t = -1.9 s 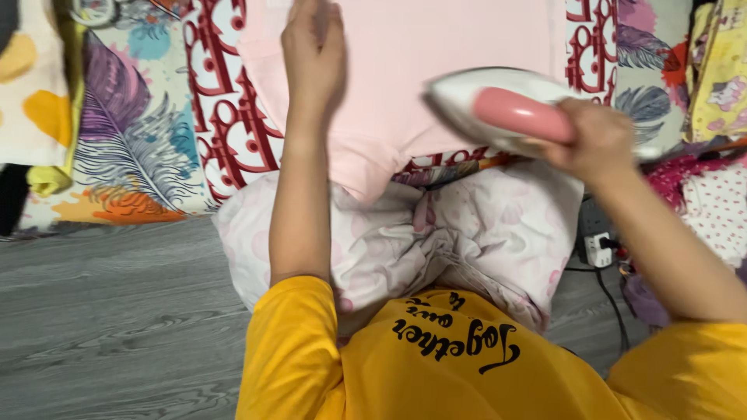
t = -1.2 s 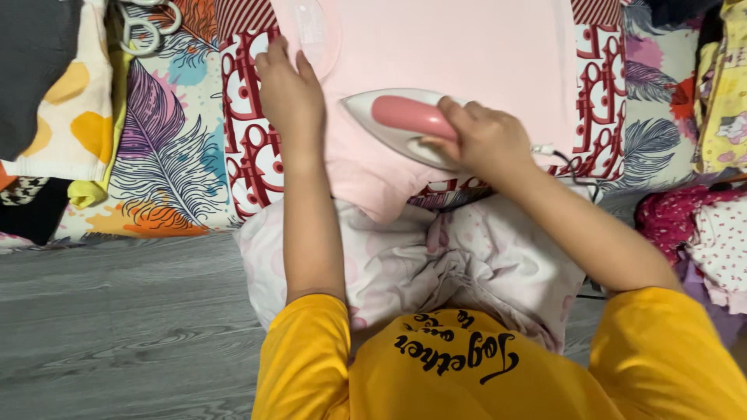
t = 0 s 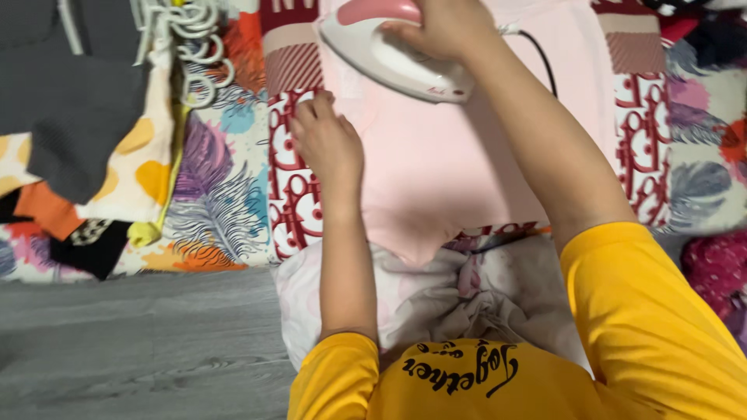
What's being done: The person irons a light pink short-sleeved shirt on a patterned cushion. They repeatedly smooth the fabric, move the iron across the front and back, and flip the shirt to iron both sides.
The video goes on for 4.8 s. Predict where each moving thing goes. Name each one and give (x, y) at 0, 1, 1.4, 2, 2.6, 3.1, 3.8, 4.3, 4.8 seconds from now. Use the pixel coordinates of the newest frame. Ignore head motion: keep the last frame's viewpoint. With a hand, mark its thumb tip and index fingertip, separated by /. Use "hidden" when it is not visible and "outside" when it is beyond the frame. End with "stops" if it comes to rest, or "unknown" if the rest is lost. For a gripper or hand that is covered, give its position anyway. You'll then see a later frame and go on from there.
white and pink iron: (394, 47) (621, 94) (687, 103) outside (744, 125) outside stops
light pink short-sleeved shirt: (461, 123) (461, 123) (461, 123) (461, 123) (461, 123) (463, 122) (483, 231) (476, 226) (466, 213)
left hand: (338, 116)/(327, 93) (438, 113)/(401, 75) (438, 114)/(402, 74) (435, 125)/(402, 83) (417, 166)/(388, 133) (371, 191)/(344, 173) (392, 362)/(374, 332) (440, 195)/(440, 161) (354, 71)/(354, 66)
right hand: (385, 32)/outside (631, 70)/(665, 64) (689, 91)/(720, 90) (724, 142)/outside (699, 139)/outside (563, 161)/(577, 165) (597, 307)/(603, 307) (594, 114)/(611, 114) (608, 73)/(608, 95)

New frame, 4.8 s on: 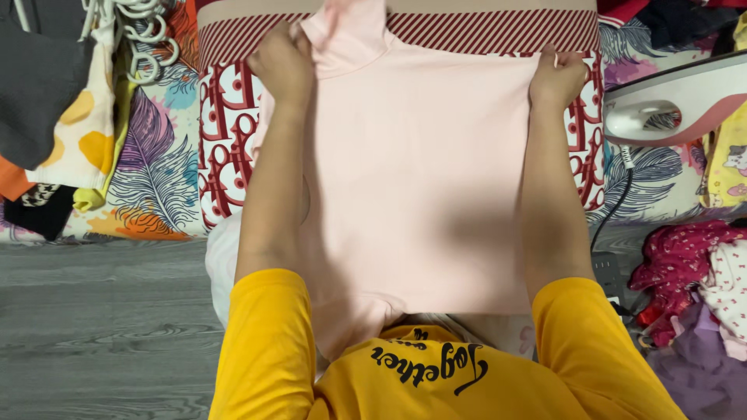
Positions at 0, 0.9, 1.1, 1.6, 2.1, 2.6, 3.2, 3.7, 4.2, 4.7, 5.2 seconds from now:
white and pink iron: (675, 103) (675, 103) (675, 103) (675, 103) (675, 103) (675, 103) (675, 103) (675, 103) (632, 65) (404, 94) (357, 87)
light pink short-sleeved shirt: (414, 181) (425, 185) (428, 184) (433, 182) (429, 182) (428, 179) (425, 178) (409, 170) (401, 190) (392, 187) (386, 186)
left hand: (296, 34)/(297, 30) (412, 75)/(405, 30) (411, 76)/(405, 33) (411, 76)/(405, 33) (412, 75)/(406, 32) (410, 58)/(402, 41) (399, 46)/(392, 36) (302, 77)/(292, 67) (285, 86)/(280, 67) (279, 82)/(273, 60) (273, 79)/(270, 54)
right hand: (550, 46)/(551, 68) (552, 72)/(547, 65) (549, 61)/(555, 58) (548, 56)/(550, 53) (568, 64)/(566, 62) (549, 66)/(559, 81) (490, 88)/(505, 58) (661, 119)/(740, 136) (656, 98)/(689, 69) (437, 99)/(467, 68) (400, 90)/(425, 60)

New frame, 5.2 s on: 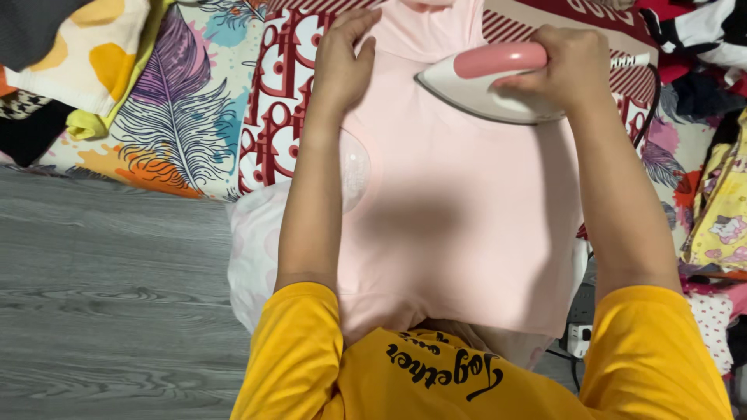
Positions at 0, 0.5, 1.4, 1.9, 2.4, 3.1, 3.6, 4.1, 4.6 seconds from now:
white and pink iron: (496, 82) (432, 102) (518, 110) (521, 84) (545, 80) (625, 164) (593, 148) (533, 143) (474, 133)
light pink short-sleeved shirt: (455, 187) (456, 189) (465, 181) (465, 181) (465, 181) (465, 181) (465, 181) (475, 177) (474, 181)
left hand: (369, 40)/(376, 10) (368, 40)/(359, 10) (408, 55)/(416, 59) (419, 74)/(427, 58) (431, 83)/(433, 65) (426, 73)/(419, 45) (423, 53)/(415, 49) (407, 52)/(380, 10) (386, 34)/(371, 34)
right hand: (500, 92)/(540, 68) (442, 114)/(476, 76) (517, 116)/(557, 88) (514, 85)/(556, 62) (534, 85)/(575, 60) (629, 171)/(661, 150) (585, 161)/(626, 144) (519, 161)/(561, 137) (453, 154)/(499, 129)

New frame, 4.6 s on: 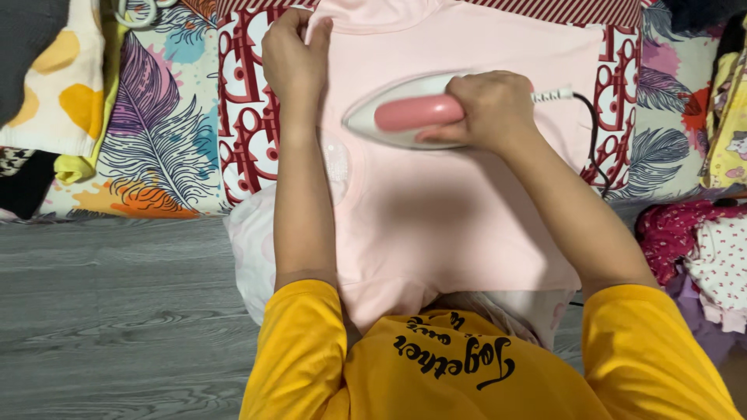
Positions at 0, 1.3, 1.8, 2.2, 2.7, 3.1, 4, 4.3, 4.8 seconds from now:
white and pink iron: (418, 113) (522, 53) (506, 45) (611, 74) (543, 101) (568, 123) (532, 80) (473, 143) (458, 74)
left hand: (327, 21)/(312, 24) (316, 23)/(306, 27) (323, 19)/(307, 29) (320, 18)/(308, 27) (318, 15)/(308, 22) (313, 10)/(305, 23) (314, 7)/(306, 15) (311, 5)/(306, 18) (320, 9)/(309, 21)
right hand: (419, 134)/(461, 100) (524, 51)/(572, 25) (510, 42)/(558, 18) (623, 65)/(669, 55) (540, 102)/(582, 92) (576, 133)/(611, 110) (536, 81)/(579, 62) (477, 170)/(503, 135) (458, 84)/(501, 54)

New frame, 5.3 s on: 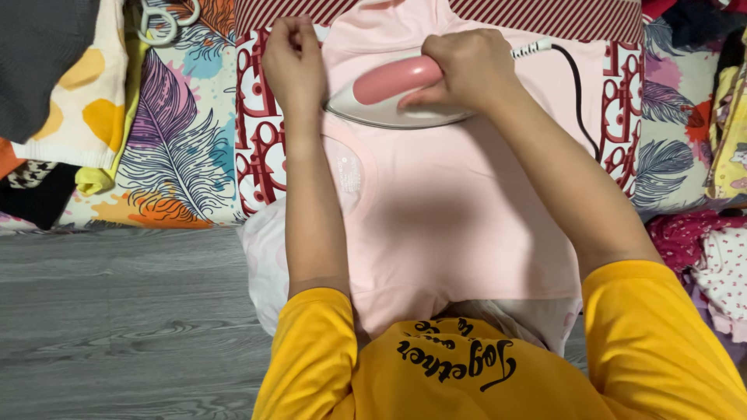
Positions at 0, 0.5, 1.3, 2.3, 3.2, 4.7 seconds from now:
white and pink iron: (399, 91) (468, 94) (542, 76) (529, 154) (551, 75) (592, 133)
left hand: (306, 17)/(308, 35) (376, 51)/(379, 30) (438, 98)/(431, 57) (427, 93)/(428, 57) (371, 60)/(347, 22) (467, 116)/(453, 70)
right hand: (406, 107)/(438, 63) (463, 101)/(508, 74) (547, 73)/(587, 45) (530, 167)/(565, 141) (553, 71)/(599, 52) (606, 112)/(627, 83)

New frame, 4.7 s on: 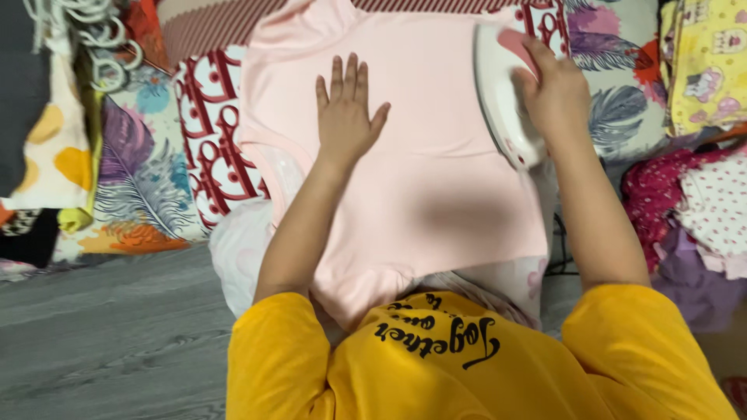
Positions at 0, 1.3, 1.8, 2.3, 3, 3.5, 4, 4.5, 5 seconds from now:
white and pink iron: (511, 93) (407, 129) (541, 109) (421, 132) (360, 125) (444, 108) (520, 61) (631, 24) (642, 56)
light pink short-sleeved shirt: (397, 149) (397, 149) (397, 149) (384, 163) (381, 166) (392, 146) stops
left hand: (387, 105)/(361, 65) (305, 109)/(306, 74) (275, 115)/(249, 95) (234, 115)/(229, 119) (232, 112)/(227, 114) (276, 104)/(275, 98) (389, 94)/(360, 54) (389, 96)/(358, 53) (389, 100)/(360, 57)
right hand: (518, 70)/(529, 37) (415, 139)/(404, 110) (552, 99)/(573, 66) (428, 150)/(448, 115) (364, 144)/(381, 99) (438, 99)/(446, 62) (527, 32)/outside (640, 19)/(680, 13) (616, 67)/(649, 63)

